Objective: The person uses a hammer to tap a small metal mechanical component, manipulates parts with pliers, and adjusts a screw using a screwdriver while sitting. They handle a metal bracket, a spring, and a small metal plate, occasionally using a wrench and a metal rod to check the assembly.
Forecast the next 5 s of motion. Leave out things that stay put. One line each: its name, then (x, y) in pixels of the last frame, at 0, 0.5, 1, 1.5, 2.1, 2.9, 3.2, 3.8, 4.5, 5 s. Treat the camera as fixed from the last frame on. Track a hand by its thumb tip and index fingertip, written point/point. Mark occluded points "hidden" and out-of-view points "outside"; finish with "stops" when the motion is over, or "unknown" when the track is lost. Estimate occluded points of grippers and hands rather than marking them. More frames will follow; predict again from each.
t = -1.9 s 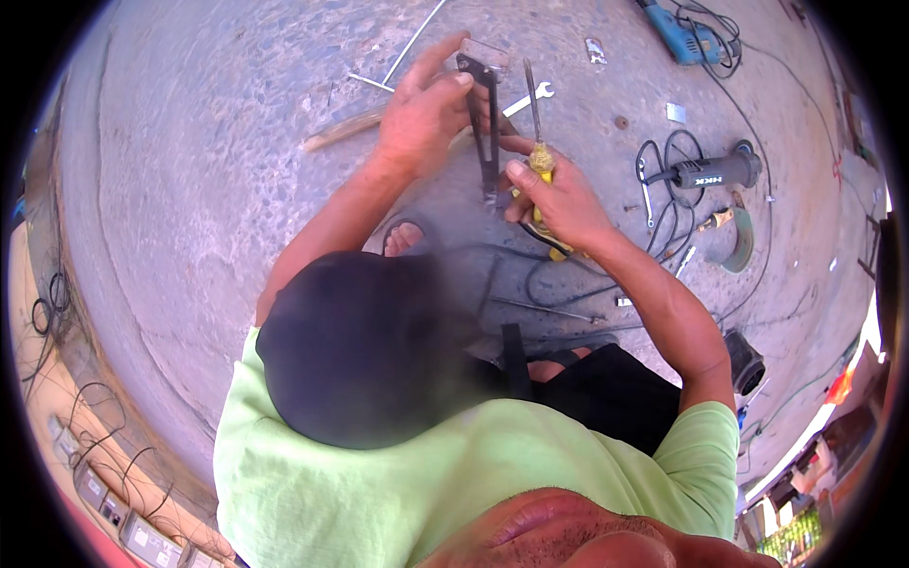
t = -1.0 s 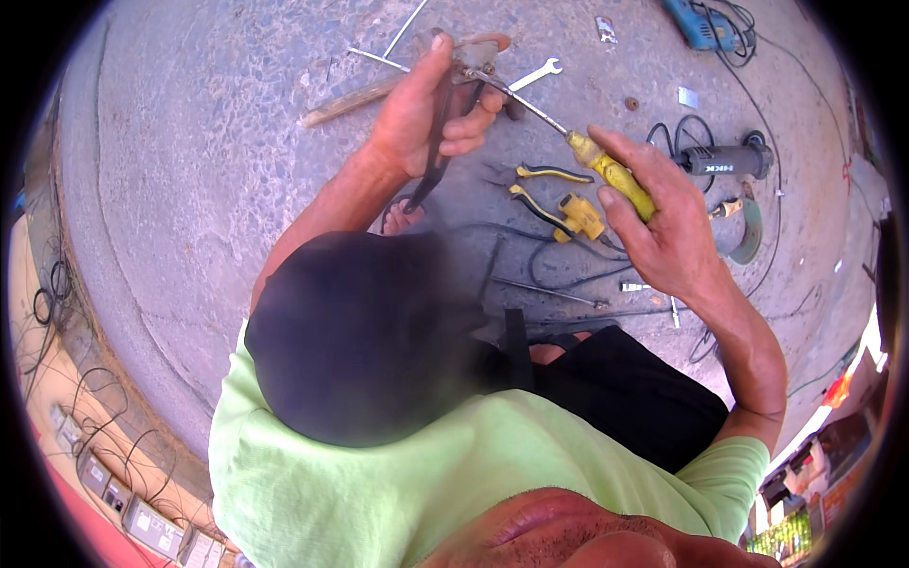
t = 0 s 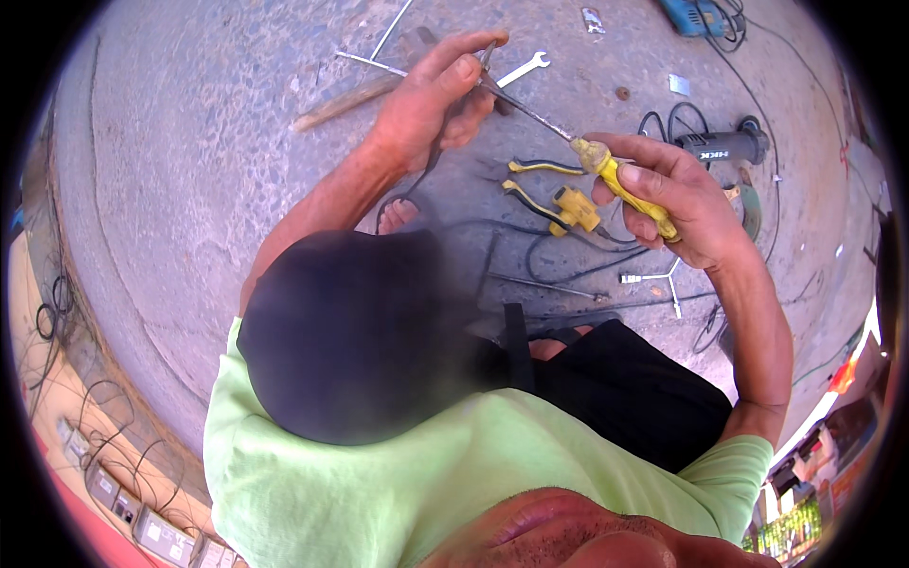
black slotted metal bracket with plate: (449, 116) (458, 115) (465, 121) (465, 122) (461, 124) (465, 124) (465, 124) (465, 124) (467, 124) (482, 117)
left hand: (469, 52)/(499, 43) (465, 48)/(500, 45) (474, 57)/(508, 53) (472, 57)/(509, 54) (482, 61)/(506, 52) (484, 64)/(509, 56) (487, 65)/(509, 57) (490, 70)/(508, 57) (480, 70)/(508, 58) (501, 98)/(513, 61)
right hand: (623, 175)/(596, 146) (617, 186)/(602, 157) (617, 188)/(613, 156) (618, 187)/(609, 171) (621, 167)/(602, 160) (619, 167)/(599, 155) (616, 171)/(595, 159) (613, 168)/(590, 158) (617, 169)/(593, 161) (621, 176)/(591, 180)

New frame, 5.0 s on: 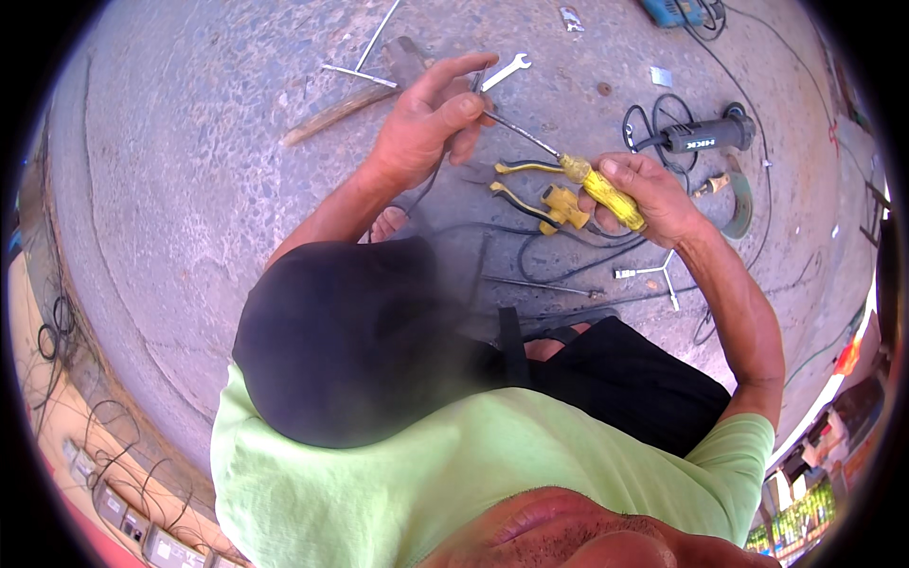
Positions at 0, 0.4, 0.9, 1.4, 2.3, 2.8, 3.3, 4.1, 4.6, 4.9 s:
black slotted metal bracket with plate: (462, 121) (478, 107) (467, 121) (483, 153) (516, 139) (549, 143) (547, 135) (523, 162) stops
yellow-handled screwdriver: (572, 165) (584, 174) (582, 182) (582, 219) (552, 159) (582, 125) stops
left hand: (477, 100)/(490, 65) (504, 143)/(500, 60) (475, 136)/(497, 60) (477, 185)/(518, 100) (532, 113)/(537, 108) (551, 136)/(558, 132) (537, 130)/(549, 130) (534, 143)/(537, 143) stops
right hand: (602, 169)/(574, 176) (603, 197)/(583, 182) (606, 191)/(578, 197) (608, 209)/(574, 233) (568, 182)/(577, 160) (546, 158)/(559, 151) (547, 152)/(548, 150) (642, 222)/(658, 222) (637, 216)/(645, 209) (640, 218)/(644, 214)

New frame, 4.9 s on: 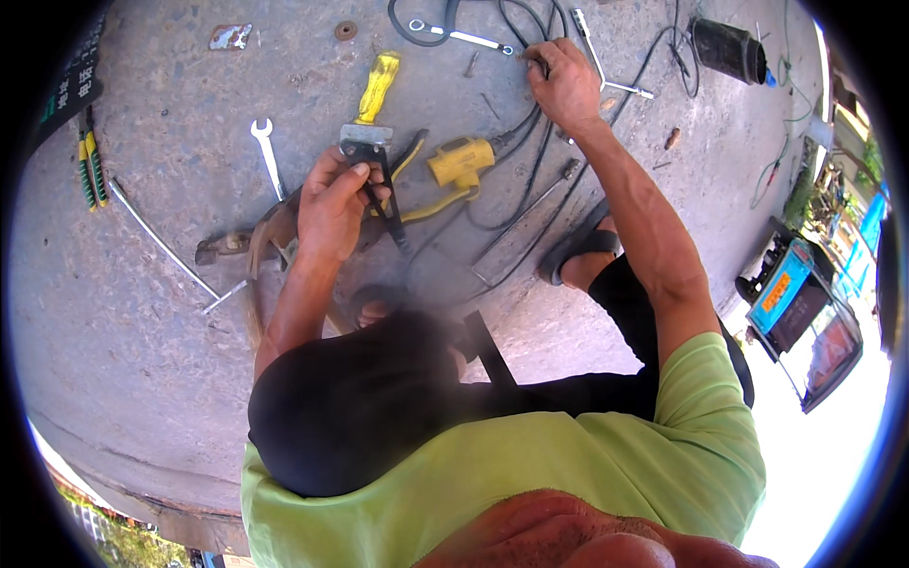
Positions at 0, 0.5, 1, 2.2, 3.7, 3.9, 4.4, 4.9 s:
black slotted metal bracket with plate: (378, 182) (371, 168) (340, 177) (290, 355) (287, 334) (285, 333) (274, 311) (261, 326)
small metal screw: hidden (542, 77) (343, 143) (265, 332) (259, 324) (258, 324) hidden hidden
left hand: (358, 167)/(359, 153) (359, 157)/(360, 146) (326, 173)/(321, 150) (260, 366)/(246, 338) (265, 337)/(251, 306) (270, 335)/(254, 310) (277, 327)/(260, 308) (286, 348)/(261, 363)
right hand: (530, 63)/(529, 53) (506, 75)/(509, 63) (354, 153)/(350, 135) (258, 332)/(250, 313) (273, 323)/(260, 316) (270, 321)/(259, 317) (264, 302)/(265, 270) (261, 318)/(252, 298)

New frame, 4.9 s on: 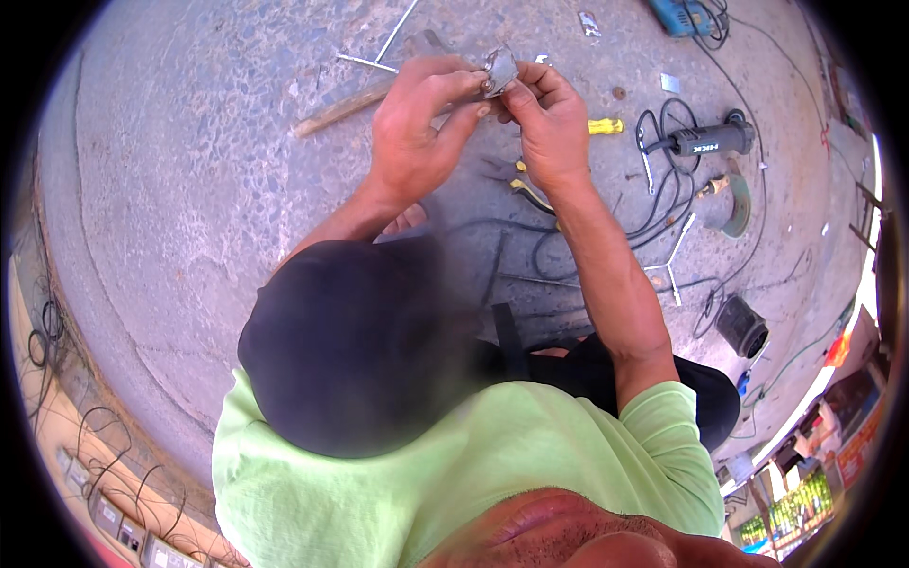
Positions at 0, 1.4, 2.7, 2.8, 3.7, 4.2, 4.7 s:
black slotted metal bracket with plate: (497, 78) (489, 81) (474, 112) (475, 112) (649, 124) (705, 160) (676, 161)
left hand: (474, 104)/(477, 77) (475, 112)/(473, 82) (470, 98)/(467, 83) (466, 93)/(465, 80) (486, 123)/(487, 117) (571, 154)/(574, 145) (635, 171)/(649, 167)
right hand: (500, 78)/(497, 72) (503, 72)/(495, 95) (506, 74)/(494, 96) (511, 72)/(499, 91) (667, 85)/(653, 78) (757, 141)/(736, 115) (704, 137)/(677, 113)

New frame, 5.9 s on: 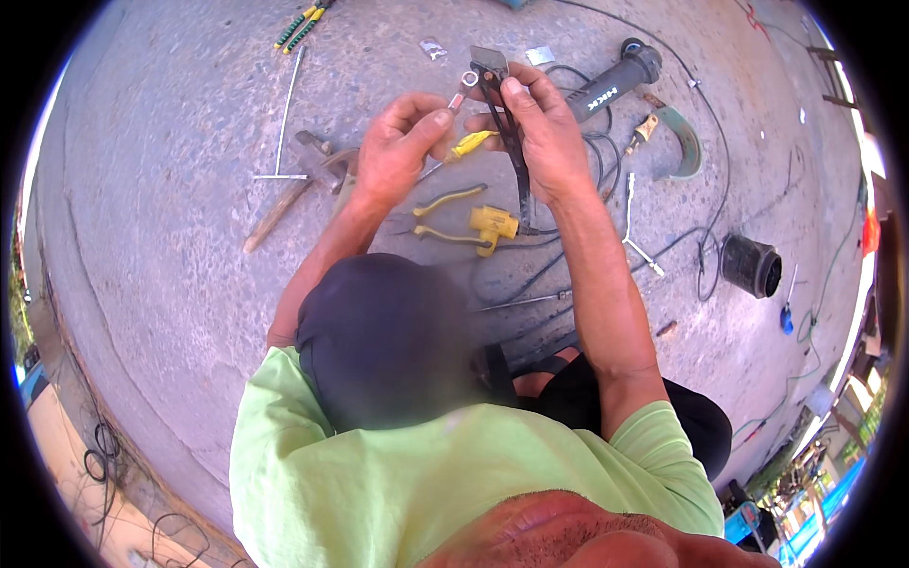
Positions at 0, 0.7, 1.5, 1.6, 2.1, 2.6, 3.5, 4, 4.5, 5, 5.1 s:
black slotted metal bracket with plate: (507, 128) (492, 137) (443, 142) (441, 138) (491, 136) (484, 144) (470, 145) (423, 147) (378, 156) (355, 163) (356, 168)
yellow and black pliers: (438, 217) (438, 217) (438, 217) (438, 217) (438, 217) (438, 217) (438, 217) (438, 217) (434, 219) (485, 204) (499, 203)
silver ring wrench: (452, 108) (448, 121) (406, 125) (403, 108) (486, 143) (418, 85) (437, 132) (415, 134) hidden hidden hidden
left hand: (443, 112)/(449, 111) (442, 123)/(451, 138) (398, 113)/(381, 92) (410, 100)/(396, 75) (494, 200)/(502, 180) (385, 86)/(386, 72) (426, 167)/(419, 130) (405, 138)/(421, 129) (353, 140)/(373, 134) (328, 152)/(358, 138) (328, 158)/(358, 144)
right hand: (510, 78)/(498, 70) (496, 90)/(479, 84) (453, 139)/(449, 138) (450, 138)/(445, 136) (497, 88)/(485, 90) (480, 92)/(469, 96) (483, 96)/(478, 91) (431, 129)/(431, 115) (440, 233)/(434, 192) (494, 234)/(487, 211) (499, 245)/(481, 229)

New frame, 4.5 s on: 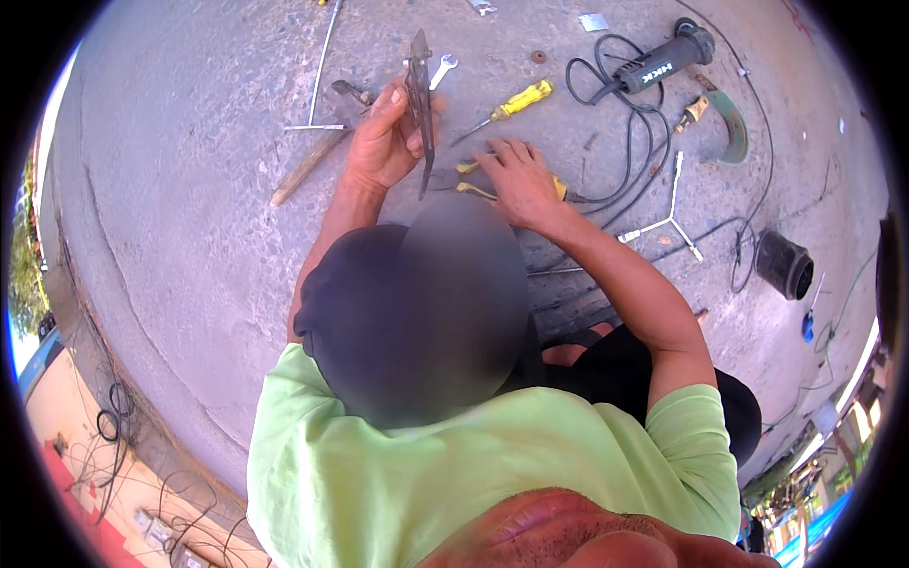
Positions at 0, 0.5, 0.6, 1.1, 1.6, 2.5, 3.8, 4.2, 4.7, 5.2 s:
black slotted metal bracket with plate: (422, 106) (397, 113) (398, 117) (418, 141) (435, 148) (453, 147) (501, 88) (483, 108) (461, 83) (456, 88)
yellow and black pliers: (476, 177) (528, 165) (547, 164) (517, 177) (526, 193) (530, 193) (560, 172) (525, 142) (473, 140) (472, 141)
silver ring wrench: hidden hidden hidden hidden hidden (426, 118) (491, 97) (457, 84) (435, 80) (435, 88)
left hand: (395, 89)/(417, 84) (368, 100)/(400, 88) (368, 106)/(400, 94) (393, 124)/(429, 118) (413, 132)/(441, 129) (436, 137)/(444, 125) (498, 109)/(496, 83) (474, 93)/(475, 79) (458, 92)/(448, 75) (452, 91)/(449, 81)
right hand: (481, 193)/(477, 149) (541, 196)/(532, 173) (551, 208)/(529, 190) (555, 239)/(522, 208) (560, 253)/(530, 228) (562, 248)/(535, 198) (556, 185)/(543, 181) (515, 166)/(511, 165) (460, 162)/(465, 151) (461, 169)/(475, 144)

